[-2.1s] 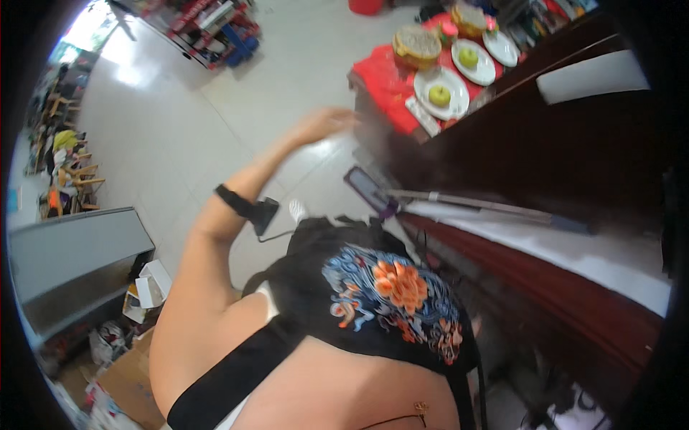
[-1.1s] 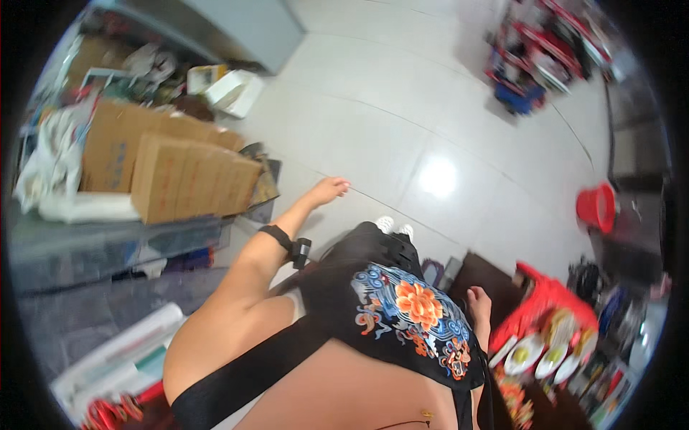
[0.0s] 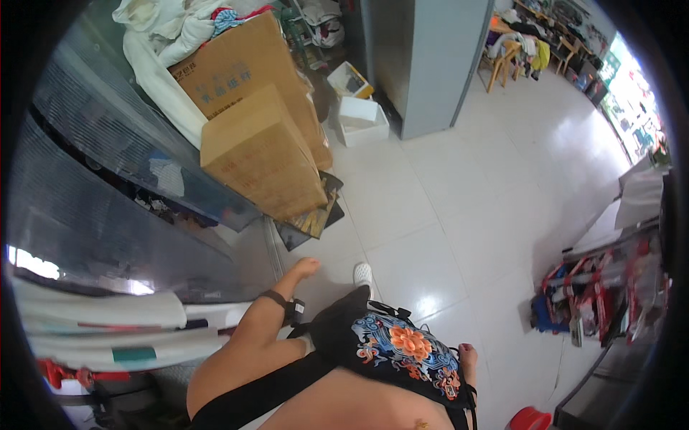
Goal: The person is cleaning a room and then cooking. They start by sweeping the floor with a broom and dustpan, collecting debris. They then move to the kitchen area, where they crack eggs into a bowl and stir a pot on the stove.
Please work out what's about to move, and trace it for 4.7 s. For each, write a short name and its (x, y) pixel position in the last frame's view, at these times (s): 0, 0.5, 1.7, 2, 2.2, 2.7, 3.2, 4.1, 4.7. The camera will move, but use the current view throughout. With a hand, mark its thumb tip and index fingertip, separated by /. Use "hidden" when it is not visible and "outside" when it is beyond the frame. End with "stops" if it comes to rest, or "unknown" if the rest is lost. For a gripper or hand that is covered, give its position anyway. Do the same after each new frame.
left hand: (319, 263)/(320, 265) (321, 194)/(322, 200) (369, 120)/(367, 124) (407, 113)/(403, 119) (429, 111)/(426, 114) (454, 102)/(452, 105) (494, 89)/(493, 90) (478, 95)/(475, 96) (532, 68)/(530, 70)
right hand: (459, 345)/(460, 346) (454, 268)/(456, 268) (486, 192)/(484, 197) (495, 207)/(493, 214) (509, 194)/(507, 201) (538, 181)/(537, 187) (547, 205)/(543, 209) (575, 139)/(575, 143) (579, 152)/(579, 156)

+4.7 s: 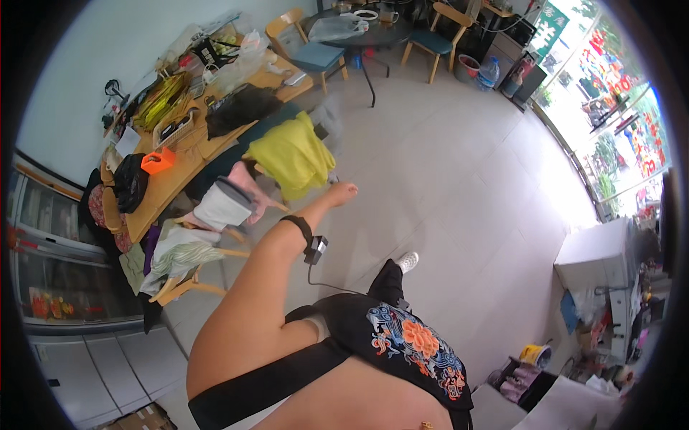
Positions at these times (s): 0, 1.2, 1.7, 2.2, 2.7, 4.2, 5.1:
left hand: (354, 194)/(352, 195) (410, 128)/(410, 131) (412, 131)/(408, 135) (391, 143)/(389, 145) (429, 93)/(425, 92) (546, 100)/(544, 99) (556, 115)/(556, 115)
right hand: (446, 358)/(447, 360) (547, 226)/(542, 235) (540, 193)/(536, 197) (529, 170)/(528, 173) (533, 156)/(534, 160) (534, 194)/(533, 200) (502, 203)/(498, 204)

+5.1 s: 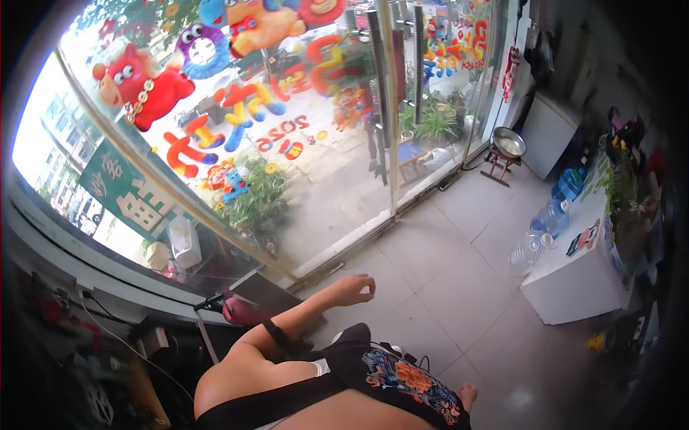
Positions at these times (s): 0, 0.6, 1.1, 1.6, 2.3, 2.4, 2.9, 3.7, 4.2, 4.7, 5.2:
glass door with colorful stickers: (253, 113) (253, 113) (282, 128) (231, 248) (270, 390) (299, 410) (375, 397) (580, 354) (545, 209) (413, 201) (424, 206)
green-headed broom with metal handle: hidden hidden hidden hidden hidden hidden hidden (189, 270) (189, 270) (213, 314) (170, 289)
left hand: (372, 296)/(369, 291) (394, 155)/(380, 135) (360, 114)/(356, 114) (365, 234)/(347, 237) (575, 318)/(561, 369) (578, 318)/(568, 363) (569, 310)/(569, 339) (533, 259)/(529, 272) (489, 250)/(496, 263) (485, 195)/(483, 216) (480, 201)/(487, 209)
right hand: (465, 383)/(462, 385) (482, 383)/(481, 385) (524, 300)/(524, 304) (469, 201)/(467, 201) (380, 247)/(379, 247) (373, 249)/(371, 248) (337, 280)/(297, 272) (347, 232)/(354, 252) (218, 308)/(222, 316) (210, 342)/(220, 347) (168, 316)/(174, 318)

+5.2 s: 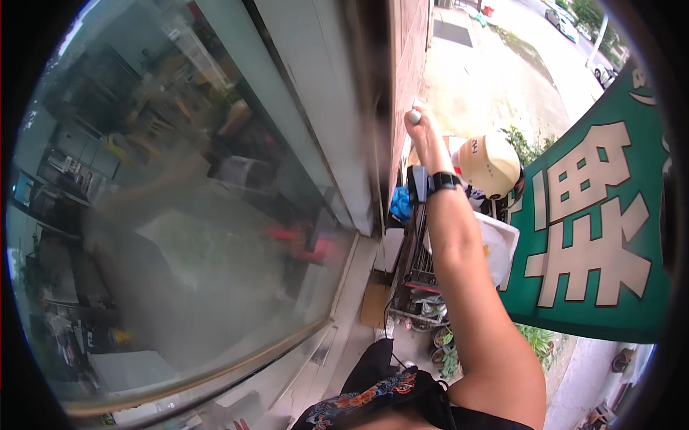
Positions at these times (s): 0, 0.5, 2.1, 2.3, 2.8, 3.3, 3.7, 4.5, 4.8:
glass door with colorful stickers: (205, 414) (133, 429) (138, 329) (136, 324) (223, 232) (229, 193) (196, 226) hidden hidden
green-headed broom with metal handle: (416, 118) (484, 197) (250, 419) (186, 427) outside outside outside outside outside
left hand: outside/(217, 428) (210, 405)/(216, 404) (174, 397)/(181, 386) (173, 392)/(184, 384) (217, 347)/(218, 341) (234, 350)/(237, 336) (222, 406)/(226, 395) outside outside
right hand: (420, 104)/(413, 111) (403, 197)/(404, 183) (392, 330)/(406, 329) (363, 342)/(379, 335) (325, 373)/(332, 365) (263, 374)/(271, 362) (243, 380)/(243, 367) (219, 414)/(220, 404) (224, 401)/(220, 397)

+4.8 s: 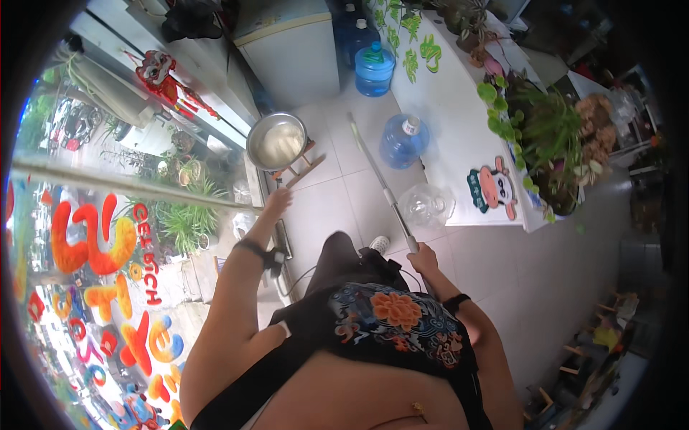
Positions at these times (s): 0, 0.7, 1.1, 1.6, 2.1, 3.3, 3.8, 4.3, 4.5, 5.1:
green-headed broom with metal handle: (388, 193) (371, 134) (345, 90) (357, 159) (361, 172) (369, 187) (356, 175) (375, 175) (366, 176) (337, 192)
left hand: (281, 195)/(282, 198) (258, 229)/(260, 230) (247, 253)/(251, 255) (253, 238)/(257, 241) (265, 201)/(267, 202) (285, 180)/(292, 184) (288, 176)/(287, 180) (311, 172)/(311, 175) (330, 159)/(330, 158) (373, 156)/(380, 148)
right hand: (403, 252)/(410, 245) (397, 193)/(397, 180) (352, 108)/(355, 106) (376, 216)/(382, 202) (388, 267)/(392, 261) (366, 224)/(371, 226) (378, 247)/(369, 249) (401, 237)/(390, 242) (393, 263)/(393, 261) (366, 320)/(381, 317)

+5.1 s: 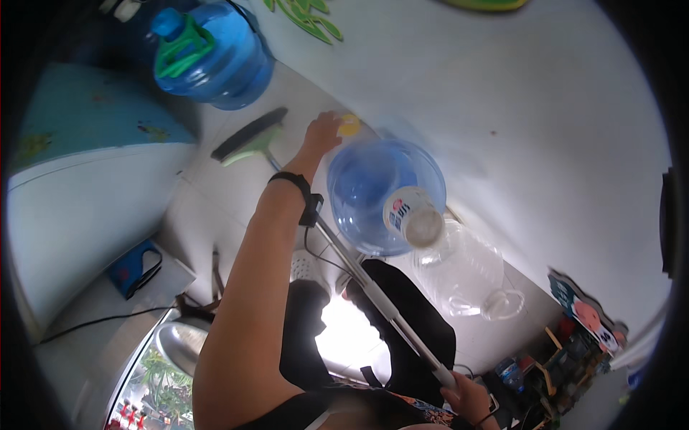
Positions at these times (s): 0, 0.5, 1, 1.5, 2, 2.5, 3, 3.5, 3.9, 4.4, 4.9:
green-headed broom with metal handle: (326, 233) (304, 243) (299, 206) (288, 232) (291, 234) (373, 286) (314, 219) (291, 191) (421, 224) (358, 150) (434, 255)
yellow bottle cap: (349, 126) (347, 117) (420, 285) (499, 303) (489, 278) (498, 309) stops
left hand: (339, 138)/(343, 121) (344, 127)/(336, 120) (298, 175)/(504, 237) (451, 285)/(465, 254) (433, 258)/(452, 235) (267, 282)/(263, 271) (273, 308)/(275, 300) (286, 343)/(289, 335) (297, 328)/(300, 321) (288, 351)/(289, 343) (322, 363)/(322, 356)
right hand: (442, 393)/(454, 375) (437, 397)/(450, 385) (386, 399)/(405, 387) (340, 361)/(353, 355) (343, 334)/(348, 320) (427, 359)/(431, 341) (417, 270)/(411, 248) (395, 201)/(380, 181) (512, 270)/(508, 249) (407, 199)/(403, 170) (506, 280)/(496, 260)

